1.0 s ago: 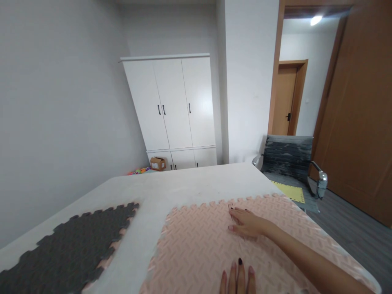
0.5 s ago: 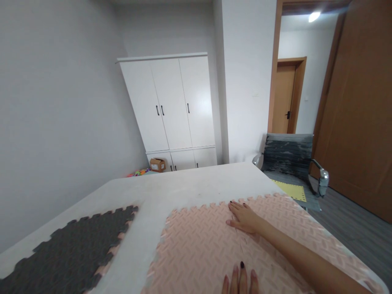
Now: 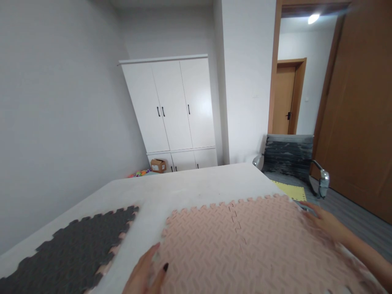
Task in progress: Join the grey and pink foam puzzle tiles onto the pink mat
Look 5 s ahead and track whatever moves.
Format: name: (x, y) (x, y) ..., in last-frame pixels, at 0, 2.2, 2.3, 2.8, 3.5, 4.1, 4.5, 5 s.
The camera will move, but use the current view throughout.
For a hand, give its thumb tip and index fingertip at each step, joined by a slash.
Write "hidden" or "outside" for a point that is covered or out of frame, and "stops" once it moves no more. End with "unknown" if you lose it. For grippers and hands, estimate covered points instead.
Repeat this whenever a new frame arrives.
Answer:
grey foam puzzle tile: (73, 250) (117, 203) (156, 175) (255, 187) (249, 184) stops
right hand: (300, 212)/(297, 204) (311, 228)/(306, 214) (311, 228)/(306, 214) (312, 227)/(306, 215) (310, 223)/(305, 215) (311, 222)/(305, 214) (311, 223)/(304, 216) (306, 223)/(301, 215)

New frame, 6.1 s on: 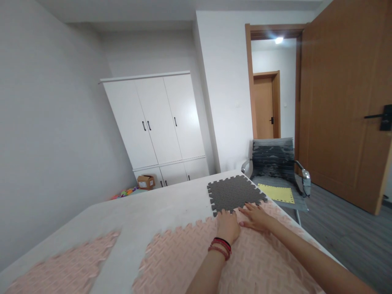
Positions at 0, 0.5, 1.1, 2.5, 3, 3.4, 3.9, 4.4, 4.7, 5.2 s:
pink foam puzzle tile: (66, 267) (66, 267) (66, 267) hidden hidden hidden (185, 201) (186, 203) (182, 199) (184, 199)
right hand: (241, 224)/(239, 208) (252, 215)/(253, 202) (258, 210)/(256, 201) (261, 208)/(257, 202) (261, 207)/(257, 201) (261, 207)/(258, 202) (261, 207)/(257, 201) (260, 209)/(257, 201) stops

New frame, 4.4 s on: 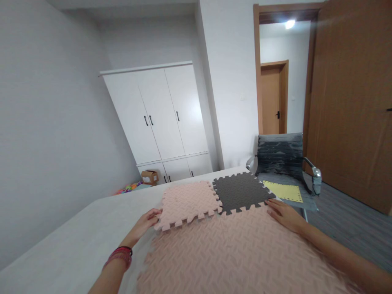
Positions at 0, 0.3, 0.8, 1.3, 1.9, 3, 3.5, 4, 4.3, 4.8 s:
left hand: (160, 218)/(162, 214) (156, 207)/(156, 208) (159, 209)/(158, 209) (159, 223)/(163, 217) (171, 244)/(175, 228) (172, 246)/(175, 232) (172, 246)/(175, 234) (173, 247)/(181, 230) (180, 247)/(181, 232) (185, 240)/(185, 237)
right hand: (270, 211)/(266, 202) (270, 213)/(266, 203) (270, 213)/(266, 203) (270, 212)/(266, 203) (256, 219)/(248, 211) (218, 231)/(212, 228) (208, 231)/(205, 226) (195, 240)/(194, 229) (193, 248)/(195, 230) (211, 229)/(213, 218)

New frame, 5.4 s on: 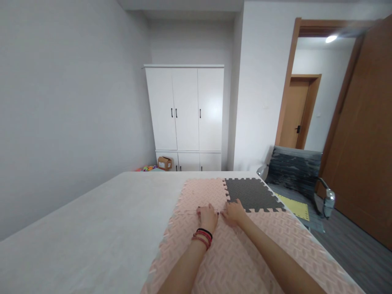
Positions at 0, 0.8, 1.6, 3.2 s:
right hand: (222, 210)/(226, 204) (221, 196)/(222, 191) (217, 188)/(221, 186) unknown

